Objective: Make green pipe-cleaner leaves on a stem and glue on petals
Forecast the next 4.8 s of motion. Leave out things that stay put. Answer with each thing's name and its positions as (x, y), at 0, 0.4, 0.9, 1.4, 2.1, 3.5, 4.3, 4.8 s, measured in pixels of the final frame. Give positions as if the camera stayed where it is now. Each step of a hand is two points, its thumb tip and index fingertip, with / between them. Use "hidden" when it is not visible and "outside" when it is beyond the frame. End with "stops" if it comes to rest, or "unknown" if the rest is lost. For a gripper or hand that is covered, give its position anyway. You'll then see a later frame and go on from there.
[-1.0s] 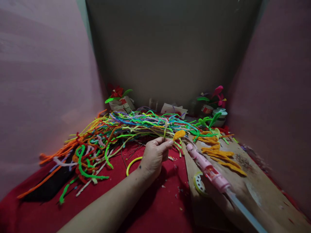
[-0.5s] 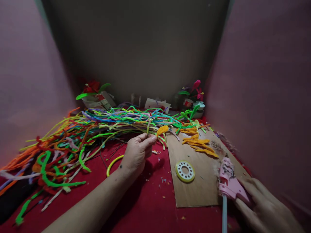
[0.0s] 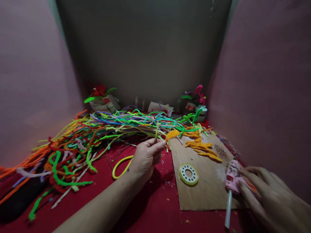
pink hot glue gun: (235, 178) (244, 186) stops
thin green flower stem: (156, 134) (163, 144) (171, 144) (177, 145) (180, 150) (182, 159) (165, 142) (165, 144)
orange pipe-cleaner petal: (172, 135) (181, 142) (187, 144) (190, 144) (192, 145) (194, 149) (172, 129) (172, 131)
left hand: (166, 142)/(162, 146) (173, 150)/(169, 155) (171, 144)/(173, 153) (174, 149)/(175, 155) (178, 153)/(177, 159) (182, 160)/(179, 167) (171, 141)/(166, 146) (170, 144)/(166, 148)
right hand: (238, 182)/(233, 176) (176, 152)/(174, 148) (179, 151)/(180, 151) (181, 149)/(181, 149) (181, 153)/(182, 152) (182, 160)/(184, 161) (200, 152)/(196, 153) (214, 151)/(212, 153)

